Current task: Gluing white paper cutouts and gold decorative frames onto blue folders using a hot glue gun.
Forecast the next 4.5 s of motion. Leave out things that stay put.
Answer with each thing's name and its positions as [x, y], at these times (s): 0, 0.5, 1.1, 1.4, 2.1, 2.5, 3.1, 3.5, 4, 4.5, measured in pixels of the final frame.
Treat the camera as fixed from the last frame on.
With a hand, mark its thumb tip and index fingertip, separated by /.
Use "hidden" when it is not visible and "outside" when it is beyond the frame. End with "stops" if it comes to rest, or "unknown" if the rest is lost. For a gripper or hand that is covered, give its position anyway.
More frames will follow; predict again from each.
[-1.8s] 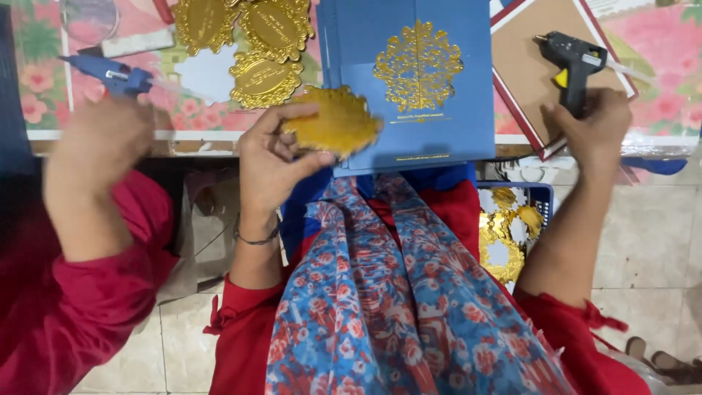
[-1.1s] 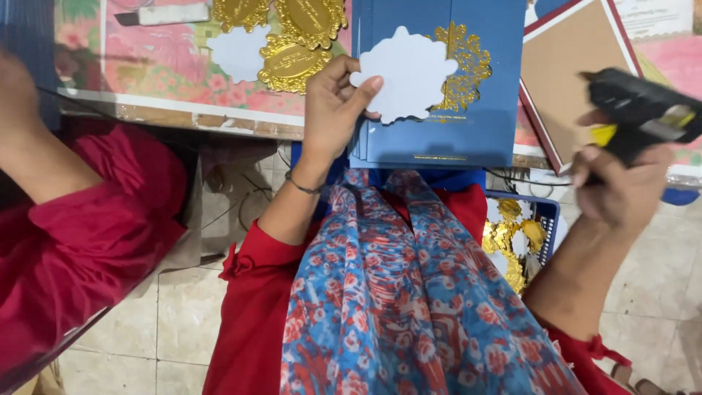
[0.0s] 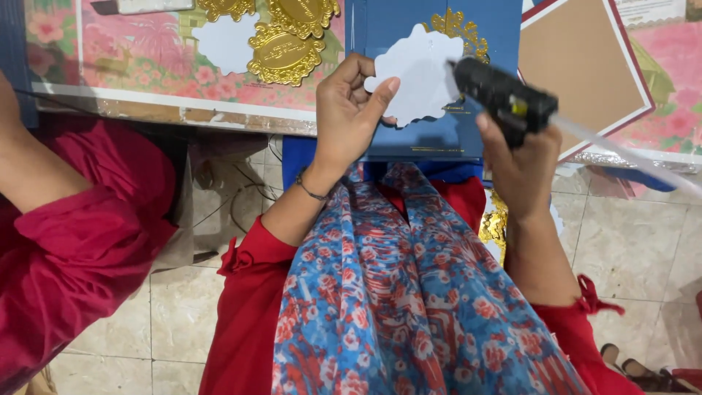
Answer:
black hot glue gun: [507, 97] [499, 97] [503, 102] [621, 53] [593, 68] stops
gold oval plaque with white back: [417, 75] [407, 72] [397, 59] [392, 59] [462, 45] [455, 57] [448, 63] [446, 64] stops
left hand: [395, 81]/[374, 91] [384, 76]/[370, 85] [370, 68]/[354, 70] [367, 69]/[348, 76] [458, 87]/[457, 85] [406, 60]/[405, 48] [419, 86]/[415, 39] [415, 85]/[412, 44] [417, 85]/[409, 47] [417, 85]/[410, 52]
right hand: [481, 118]/[481, 140] [477, 117]/[482, 148] [492, 116]/[510, 121] [607, 68]/[620, 86] [455, 91]/[463, 80] [483, 61]/[503, 39] [468, 65]/[489, 50] [465, 68]/[489, 49] [462, 70]/[482, 37] [461, 74]/[478, 39]

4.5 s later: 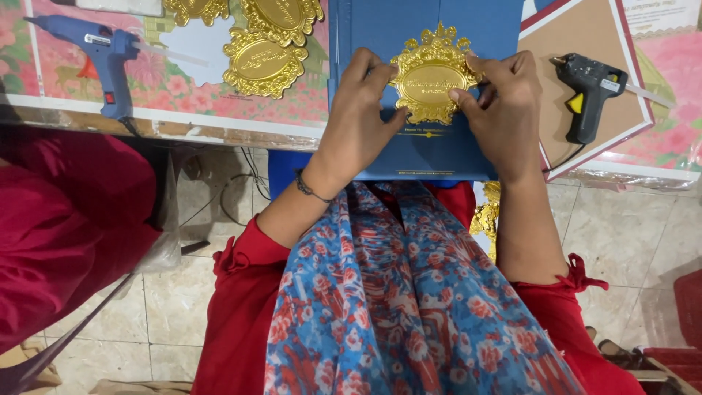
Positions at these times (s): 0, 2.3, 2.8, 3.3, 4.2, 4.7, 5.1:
black hot glue gun: [590, 84] [590, 84] [590, 84] [590, 84] [608, 80] [634, 91] [578, 191]
gold oval plaque with white back: [432, 83] [417, 89] hidden hidden hidden hidden hidden
gold oval plaque with white back: [263, 63] [263, 63] [263, 63] [263, 63] [267, 78] [256, 59] [409, 115]
blue folder with gold ornament: hidden [556, 28] [442, 107] [437, 96] stops
left hand: [405, 105]/[397, 72] outside unknown
right hand: [453, 92]/[472, 58] [693, 81]/[680, 92] [418, 217]/[437, 185] [399, 199]/[413, 173] [572, 125]/[611, 121] [600, 125]/[618, 112] [540, 207]/[547, 187]

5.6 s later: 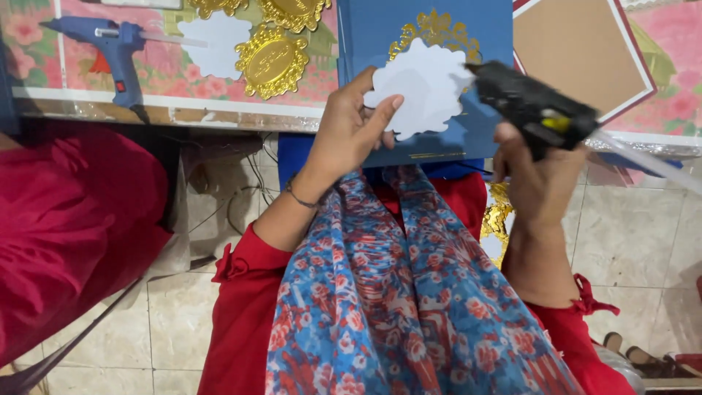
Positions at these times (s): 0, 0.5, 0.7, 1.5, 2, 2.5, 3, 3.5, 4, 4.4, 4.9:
black hot glue gun: [534, 108] [513, 115] [497, 98] [470, 125] [479, 117] [569, 102] [613, 60] stops
gold oval plaque with white back: [420, 88] [417, 81] [417, 86] [396, 74] [391, 74] [388, 74] [399, 49] [467, 47] [445, 62] [440, 66] [436, 66]
left hand: [402, 100]/[403, 87] [398, 93]/[390, 90] [401, 98]/[386, 94] [377, 82]/[378, 73] [371, 82]/[376, 58] [366, 83]/[369, 61] [376, 78]/[372, 110] [434, 97]/[441, 73] [397, 75]/[391, 48] [411, 94]/[399, 50] [411, 92]/[397, 56]
right hand: [507, 124]/[507, 123] [492, 129]/[489, 138] [477, 115]/[476, 149] [457, 141]/[463, 132] [464, 134]/[468, 158] [548, 119]/[550, 136] [615, 74]/[631, 71] [484, 71]/[504, 86] [467, 69]/[488, 34] [459, 70]/[478, 36] [456, 72]/[473, 33]

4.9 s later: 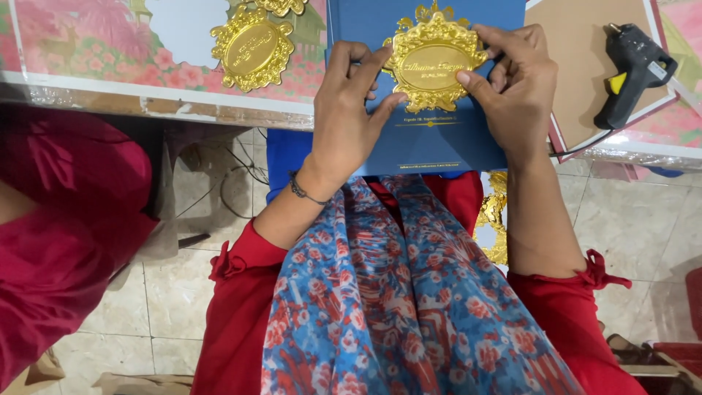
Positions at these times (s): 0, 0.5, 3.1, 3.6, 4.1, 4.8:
gold oval plaque with white back: [252, 49] [252, 49] [252, 49] [252, 49] [252, 49] [271, 75]
left hand: [404, 92]/[388, 53] [403, 95]/[389, 50] outside unknown
right hand: [456, 71]/[478, 27] [461, 66]/[466, 40] [450, 164]/[488, 122] [405, 171]/[419, 138] [430, 188]/[440, 140] [614, 87]/[633, 89]

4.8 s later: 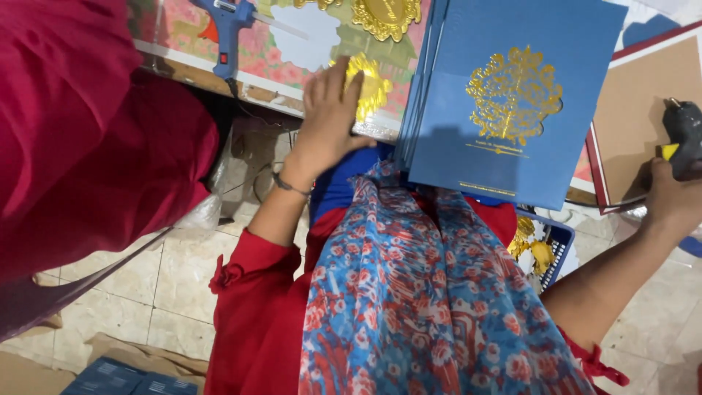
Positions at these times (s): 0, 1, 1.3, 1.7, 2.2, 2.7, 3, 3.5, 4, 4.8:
black hot glue gun: [686, 134] [690, 182] [585, 164] [546, 169] [557, 152] [560, 148] [565, 159] outside [695, 136] [695, 136]
gold oval plaque with white back: [360, 87] [454, 77] [501, 111] [498, 99] [490, 98] [479, 97] [476, 98] [473, 92] [553, 83] [520, 97]
left hand: [376, 144]/[363, 69] [438, 90]/[438, 71] [487, 120]/[483, 107] [484, 105]/[478, 88] [479, 105]/[473, 80] [465, 105]/[452, 62] [463, 103]/[443, 61] [443, 93]/[457, 98] [523, 116]/[508, 147] [483, 102]/[484, 64]
right hand: [659, 157]/[676, 162] [624, 199]/[664, 171] [556, 171]/[553, 165] [526, 185]/[533, 177] [535, 168]/[539, 177] [536, 164]/[539, 182] [544, 176]/[548, 180] outside [488, 137]/[531, 113] [551, 97]/[566, 79]

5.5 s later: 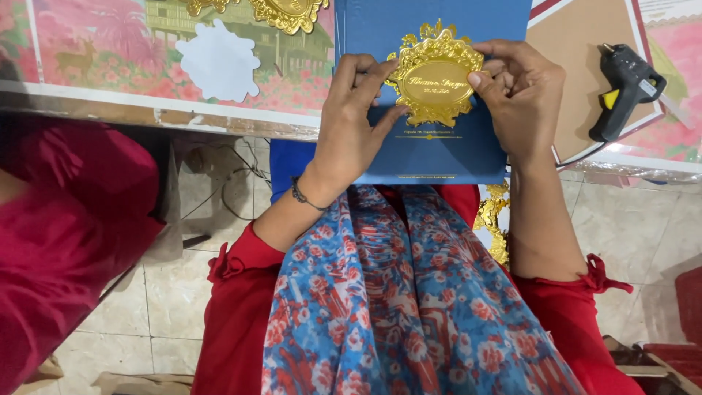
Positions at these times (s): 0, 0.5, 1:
left hand: [403, 103]/[397, 61] [405, 104]/[396, 62] [405, 106]/[393, 76]
right hand: [469, 70]/[478, 46] [465, 72]/[472, 43] [452, 74]/[452, 66]

